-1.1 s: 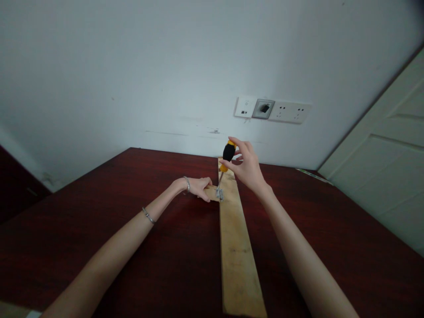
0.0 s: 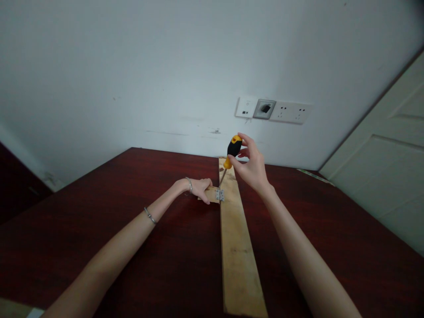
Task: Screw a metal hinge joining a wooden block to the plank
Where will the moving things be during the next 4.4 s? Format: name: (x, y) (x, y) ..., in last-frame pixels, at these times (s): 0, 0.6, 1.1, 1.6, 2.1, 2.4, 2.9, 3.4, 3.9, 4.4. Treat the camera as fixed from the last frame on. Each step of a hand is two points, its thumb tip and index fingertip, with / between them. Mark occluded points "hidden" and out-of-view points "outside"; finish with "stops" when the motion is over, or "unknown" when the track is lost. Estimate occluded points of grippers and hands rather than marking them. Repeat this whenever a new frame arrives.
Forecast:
right hand: (232, 157)/(237, 134) (233, 159)/(235, 137) (232, 160)/(234, 138) (226, 161)/(229, 141) stops

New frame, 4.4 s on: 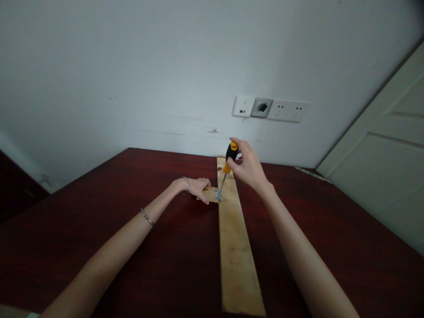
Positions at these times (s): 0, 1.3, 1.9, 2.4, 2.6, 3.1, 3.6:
yellow and black screwdriver: (229, 163) (230, 163) (228, 163) (239, 155) (249, 153) (256, 152) (256, 152)
left hand: (208, 206)/(209, 190) (207, 206)/(209, 189) (207, 205)/(209, 190) (207, 206)/(210, 189) (209, 202)/(211, 186) (219, 192)/(219, 193) (219, 192)/(217, 193)
right hand: (228, 159)/(228, 139) (230, 158)/(229, 139) (228, 158)/(228, 142) (241, 150)/(246, 129) (252, 144)/(259, 125) (259, 142)/(265, 125) (259, 142)/(266, 125)

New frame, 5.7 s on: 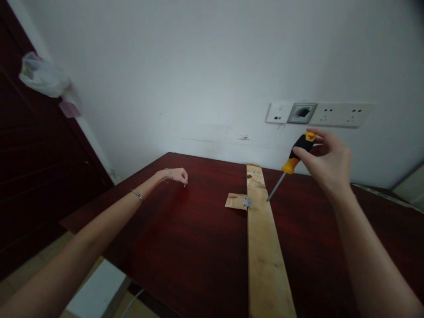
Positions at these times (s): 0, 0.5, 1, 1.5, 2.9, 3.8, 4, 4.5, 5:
yellow and black screwdriver: (293, 160) (291, 162) (282, 161) (268, 168) (260, 174) stops
left hand: (185, 184)/(184, 184) (188, 189)/(186, 187) (209, 175)/(209, 168) (240, 214)/(248, 192) (241, 213)/(243, 198) stops
right hand: (294, 150)/(305, 129) (291, 151)/(301, 131) (283, 154)/(292, 132) (269, 161)/(273, 141) (257, 168)/(261, 151) (260, 170)/(258, 150) (258, 168)/(257, 151) (263, 167)/(261, 145) (262, 167)/(262, 147)

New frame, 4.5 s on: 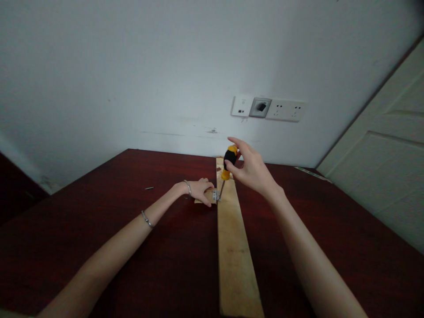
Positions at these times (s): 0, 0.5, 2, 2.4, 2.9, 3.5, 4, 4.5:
yellow and black screwdriver: (227, 169) (228, 170) (226, 172) (227, 172) (226, 172) (228, 172) (228, 172) (242, 161)
left hand: (211, 209)/(213, 192) (211, 208)/(213, 191) (210, 208)/(211, 192) (210, 207)/(212, 191) (210, 207)/(211, 192) (210, 208)/(214, 188) (215, 209)/(218, 194) (220, 203)/(221, 194)
right hand: (228, 162)/(226, 139) (228, 162)/(226, 141) (226, 166)/(221, 147) (225, 167)/(220, 145) (223, 166)/(221, 148) (230, 165)/(223, 147) (233, 166)/(224, 143) (250, 154)/(246, 129)

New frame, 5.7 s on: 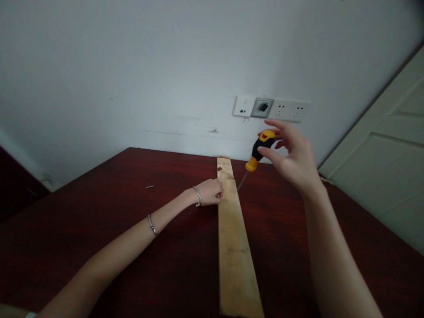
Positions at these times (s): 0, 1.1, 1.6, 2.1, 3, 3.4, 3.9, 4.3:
yellow and black screwdriver: (256, 158) (257, 160) (259, 159) (254, 162) (253, 164) (248, 159) (245, 157) (238, 159)
small silver screw: hidden hidden (204, 176) (145, 176) (136, 188) stops
left hand: (220, 199)/(219, 200) (221, 196)/(220, 196) (205, 172)/(204, 174) (146, 173)/(144, 174) (146, 188)/(139, 185) (172, 180)/(175, 172) (206, 213)/(209, 188) (205, 212)/(206, 192)
right hand: (262, 150)/(264, 121) (263, 150)/(266, 121) (265, 149)/(269, 119) (257, 149)/(261, 123) (255, 150)/(258, 123) (246, 150)/(253, 124) (245, 149)/(251, 127) (237, 151)/(242, 132)

